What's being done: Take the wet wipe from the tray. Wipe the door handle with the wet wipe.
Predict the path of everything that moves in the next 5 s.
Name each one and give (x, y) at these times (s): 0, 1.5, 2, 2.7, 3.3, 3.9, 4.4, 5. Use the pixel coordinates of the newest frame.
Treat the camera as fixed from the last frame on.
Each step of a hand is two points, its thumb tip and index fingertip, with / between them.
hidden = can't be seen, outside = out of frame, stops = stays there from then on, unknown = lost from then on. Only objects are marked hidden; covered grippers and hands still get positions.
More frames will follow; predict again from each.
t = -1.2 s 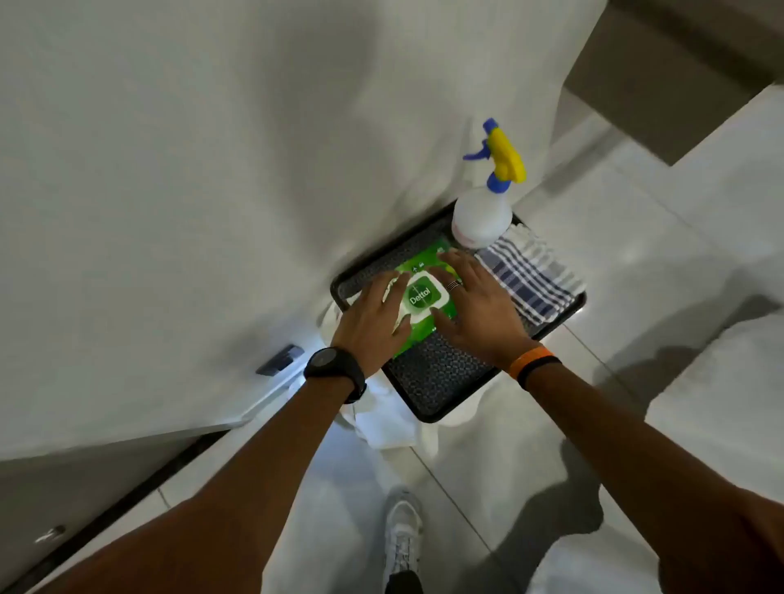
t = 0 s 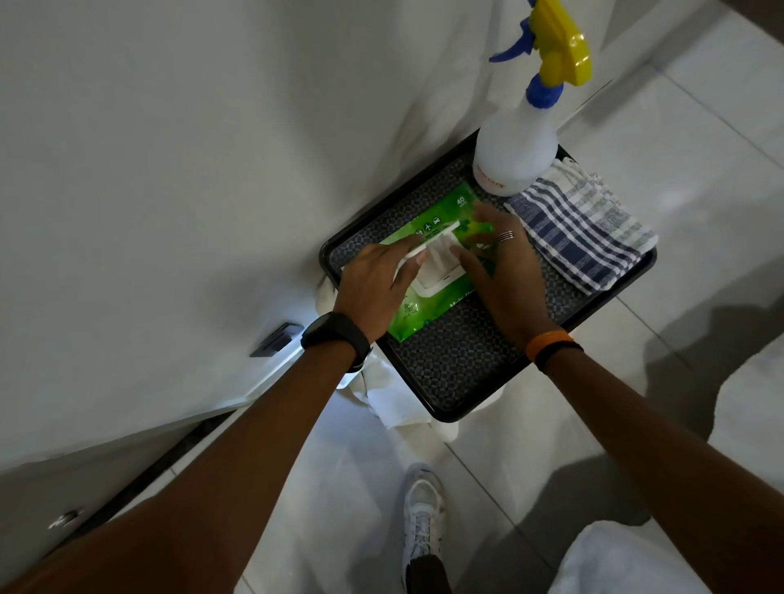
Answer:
white folded wet wipe: (440, 262) (465, 309) (40, 424) hidden hidden hidden hidden hidden
flip lid of green Dettol wipes pack: (428, 242) (441, 263) (432, 266) stops
left hand: (414, 255)/(412, 237) (424, 296)/(434, 270) (36, 417)/outside unknown
right hand: (455, 248)/(469, 211) (480, 306)/(480, 291) (125, 395)/(120, 381) unknown

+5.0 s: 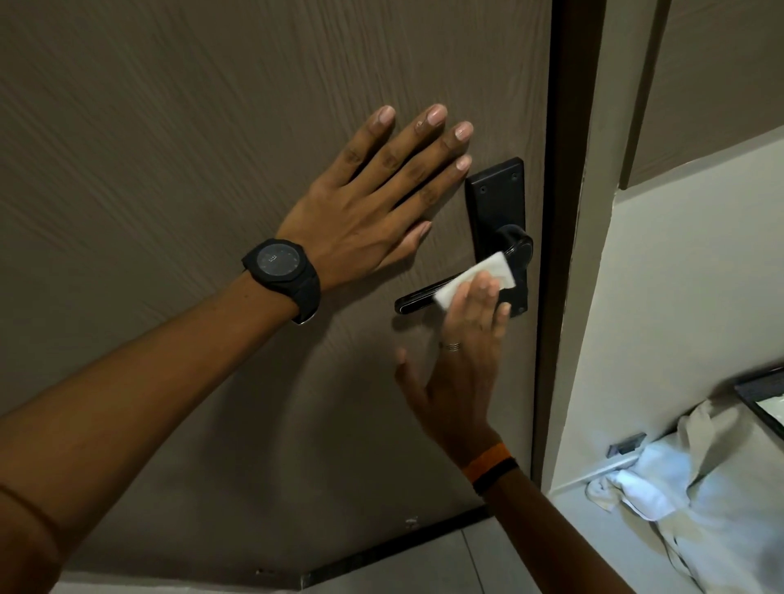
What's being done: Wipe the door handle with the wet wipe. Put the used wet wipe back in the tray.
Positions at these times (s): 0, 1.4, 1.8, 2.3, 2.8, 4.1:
white folded wet wipe: (475, 282) (463, 284) (475, 280) (636, 335) outside outside
left hand: (434, 208)/(464, 140) (427, 205)/(450, 153) (450, 280)/(442, 261) (637, 335)/(628, 319) outside outside
right hand: (399, 338)/(469, 281) (468, 293)/(474, 269) (465, 293)/(509, 257) (653, 345)/(665, 341) outside outside

